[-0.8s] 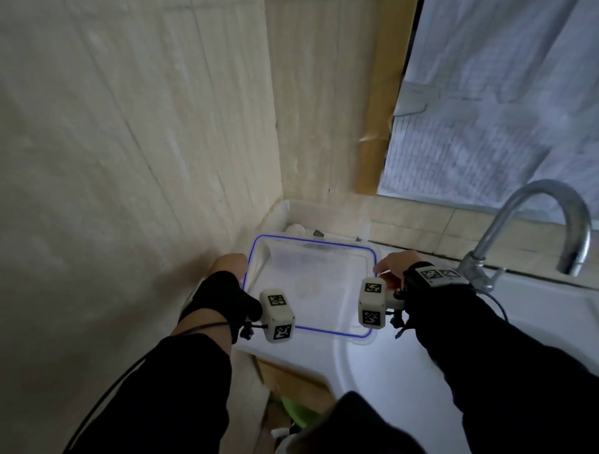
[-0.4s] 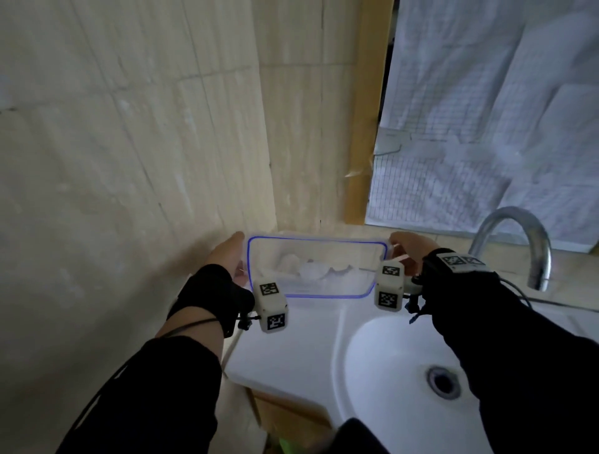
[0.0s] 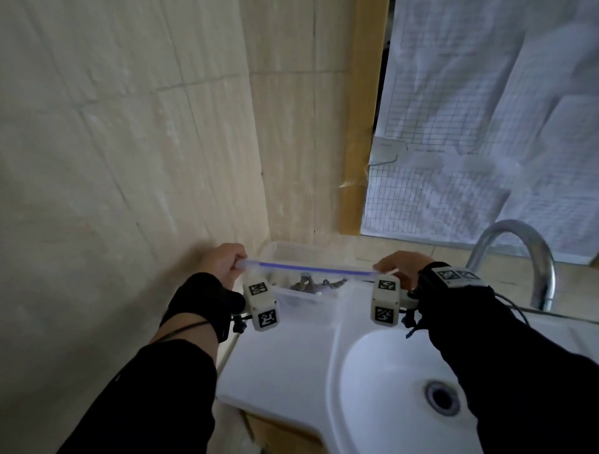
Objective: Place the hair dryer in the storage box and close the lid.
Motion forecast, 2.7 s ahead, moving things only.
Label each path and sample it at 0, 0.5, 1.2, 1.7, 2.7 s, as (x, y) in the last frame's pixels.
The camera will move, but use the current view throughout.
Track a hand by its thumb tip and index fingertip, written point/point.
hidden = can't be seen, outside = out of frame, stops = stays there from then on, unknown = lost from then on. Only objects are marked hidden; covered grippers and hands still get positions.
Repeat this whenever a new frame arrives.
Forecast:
left hand: (250, 262)/(245, 258) (254, 260)/(254, 251) (263, 263)/(260, 256) (267, 265)/(265, 255) (272, 257)/(270, 246)
right hand: (379, 272)/(384, 277) (353, 285)/(358, 285) (351, 275)/(353, 269) (360, 267)/(360, 277) (362, 269)/(372, 261)

